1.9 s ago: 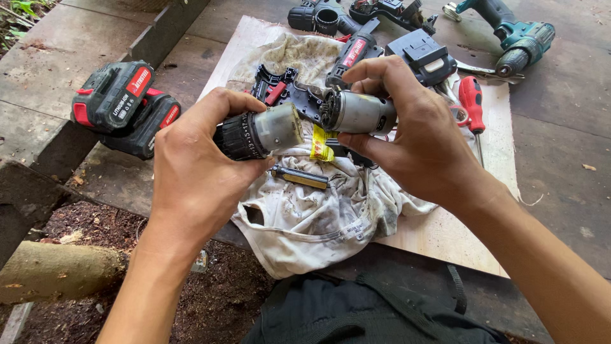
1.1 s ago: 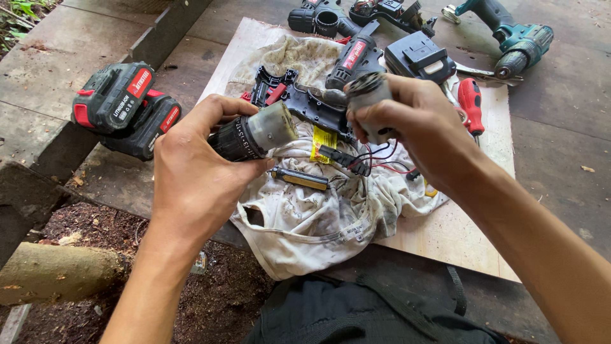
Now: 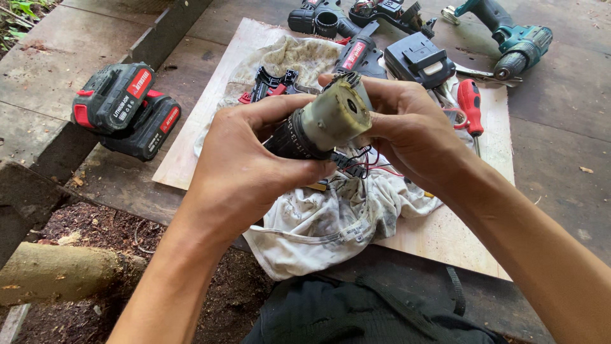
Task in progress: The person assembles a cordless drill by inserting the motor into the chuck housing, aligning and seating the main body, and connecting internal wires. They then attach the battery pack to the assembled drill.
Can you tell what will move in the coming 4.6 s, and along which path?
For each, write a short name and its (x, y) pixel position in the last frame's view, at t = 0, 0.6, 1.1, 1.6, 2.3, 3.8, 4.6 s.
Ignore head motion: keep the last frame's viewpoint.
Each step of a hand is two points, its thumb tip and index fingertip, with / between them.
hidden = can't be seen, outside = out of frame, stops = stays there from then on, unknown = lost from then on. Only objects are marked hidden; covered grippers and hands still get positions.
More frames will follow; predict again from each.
drill chuck and gearbox: (318, 124) (273, 120) (272, 118) (269, 119) (267, 120) (269, 128) (268, 131)
silver motor with wired switch: (365, 103) (368, 89) (361, 104) (360, 104) (373, 91) (361, 111) (342, 125)
left hand: (334, 172)/(333, 110) (289, 156)/(280, 105) (276, 154)/(271, 95) (273, 154)/(270, 95) (272, 155)/(266, 97) (267, 160)/(271, 104) (262, 166)/(271, 113)
right hand: (346, 115)/(325, 86) (355, 107)/(360, 76) (346, 132)/(348, 91) (359, 96)/(339, 109) (397, 56)/(351, 88) (333, 131)/(355, 80) (327, 162)/(326, 113)

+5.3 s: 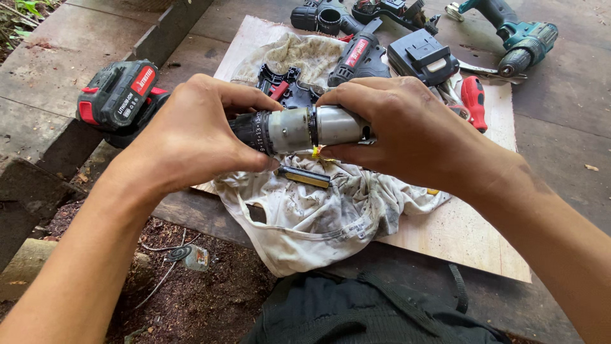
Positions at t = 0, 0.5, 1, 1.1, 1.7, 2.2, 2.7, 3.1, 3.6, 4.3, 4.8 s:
drill chuck and gearbox: (269, 132) (275, 139) (276, 146) (277, 146) (283, 151) (282, 146) (282, 151) (286, 152) (286, 152) (289, 158) (291, 154)
silver motor with wired switch: (340, 125) (331, 137) (329, 143) (330, 143) (332, 138) (328, 137) (327, 142) (330, 143) (332, 144) (331, 151) (333, 146)
left hand: (262, 167)/(273, 119) (270, 171)/(272, 129) (275, 174)/(278, 133) (276, 172)/(278, 134) (299, 176)/(293, 142) (287, 165)/(290, 129) (289, 180)/(288, 132) (291, 183)/(288, 145) (291, 181)/(291, 139) (292, 185)/(288, 153) (294, 178)/(291, 146)
right hand: (332, 153)/(324, 109) (323, 163)/(314, 119) (320, 168)/(314, 126) (317, 169)/(314, 129) (328, 160)/(319, 126) (318, 160)/(312, 132) (320, 174)/(316, 143) (323, 179)/(317, 143) (320, 173)/(328, 144) (318, 185)/(317, 152) (318, 181)/(316, 146)

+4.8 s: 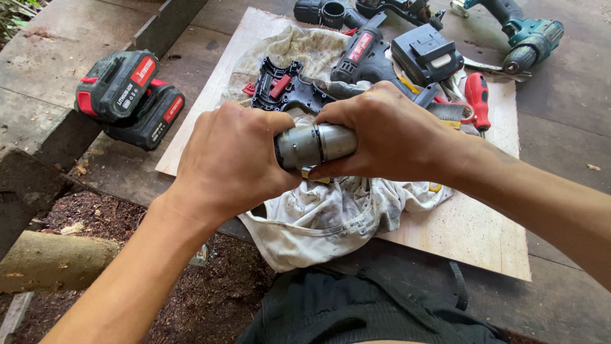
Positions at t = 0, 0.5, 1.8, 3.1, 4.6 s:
drill chuck and gearbox: (294, 149) (294, 146) (255, 95) (290, 80) (290, 8)
silver motor with wired switch: (337, 141) (330, 145) (300, 125) (306, 114) (306, 74)
open black drill housing half: (300, 92) (300, 92) (300, 92) (300, 92) (285, 96)
left hand: (297, 173)/(294, 140) (285, 160)/(286, 135) (256, 108)/(270, 81) (271, 86)/(309, 73) (263, 75)/(256, 56)
right hand: (321, 176)/(320, 140) (344, 158)/(347, 148) (358, 159)/(350, 124) (287, 113)/(316, 98) (282, 62)/(296, 98)

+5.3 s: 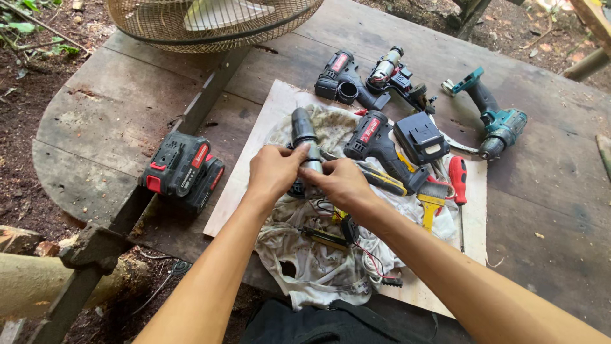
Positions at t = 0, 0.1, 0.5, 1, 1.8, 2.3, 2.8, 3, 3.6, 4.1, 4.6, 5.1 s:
drill chuck and gearbox: (304, 132) (297, 135) (293, 128) (288, 120) (301, 113) (303, 114) (303, 122) (302, 122) (301, 124) (303, 131) (304, 137) (302, 141)
silver motor with wired switch: (312, 170) (309, 174) (304, 176) (302, 180) (294, 165) (298, 167) (297, 173) (297, 174) (299, 176) (300, 170) (300, 174) (298, 180)
open black drill housing half: (297, 186) (295, 189) (322, 171) (330, 172) (315, 169) (315, 163) (315, 165) (315, 165) (316, 165) (319, 163) (317, 163) (317, 174)
left hand: (306, 148)/(295, 162) (309, 156)/(292, 167) (299, 149)/(303, 157) (311, 143)/(310, 147) (309, 138)/(298, 135) (312, 138)/(294, 137) (310, 144)/(287, 143) (303, 144)/(288, 140) (305, 147)/(289, 142) (300, 173)/(280, 155) (297, 200)/(308, 194) (297, 205)/(279, 196)
right hand: (300, 171)/(313, 187) (301, 175)/(319, 187) (318, 211)/(333, 170) (344, 230)/(357, 211) (324, 188)/(323, 169) (314, 190)/(314, 177) (315, 193)/(314, 183) (316, 192)/(316, 184) (317, 192)/(318, 184) (317, 196)/(317, 190) stops

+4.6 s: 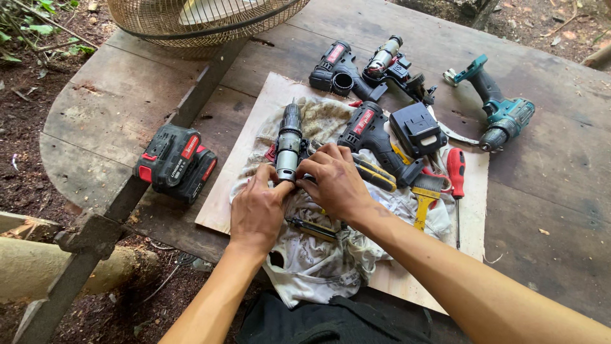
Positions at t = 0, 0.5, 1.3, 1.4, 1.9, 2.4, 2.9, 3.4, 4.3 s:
silver motor with wired switch: (286, 163) (284, 170) (284, 168) (284, 166) (282, 159) (285, 155) (290, 151) (287, 153) (287, 155)
left hand: (282, 189)/(294, 184) (283, 195)/(266, 185) (267, 187)/(265, 174) (263, 182)/(261, 173) (262, 166)/(267, 161) (261, 166)/(273, 160) (299, 156)/(272, 154) (295, 155)/(274, 161) (296, 161)/(268, 159)
right hand: (300, 184)/(299, 177) (300, 187)/(300, 176) (296, 176)/(303, 166) (294, 171)/(304, 165) (267, 169)/(302, 167) (271, 166)/(304, 164) (281, 171)/(311, 161) (279, 175)/(303, 165) (288, 178)/(305, 161)

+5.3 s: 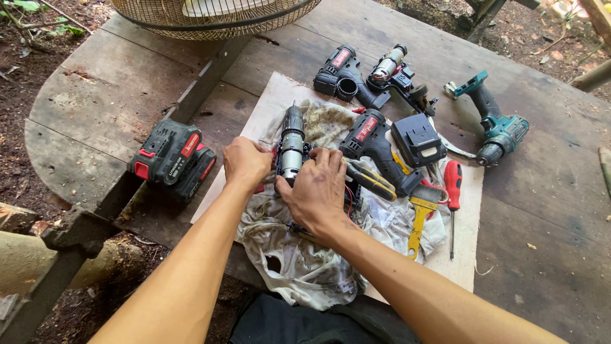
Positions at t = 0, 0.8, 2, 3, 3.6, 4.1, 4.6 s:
left hand: (268, 155)/(265, 153) (275, 157)/(279, 137) (269, 153)/(279, 139) (271, 153)/(281, 139) (279, 154)/(279, 141) (269, 152)/(277, 136) (267, 154)/(277, 135)
right hand: (277, 180)/(306, 173) (279, 179)/(309, 169) (281, 178)/(310, 165) (283, 177)/(312, 161) (281, 167)/(312, 158) stops

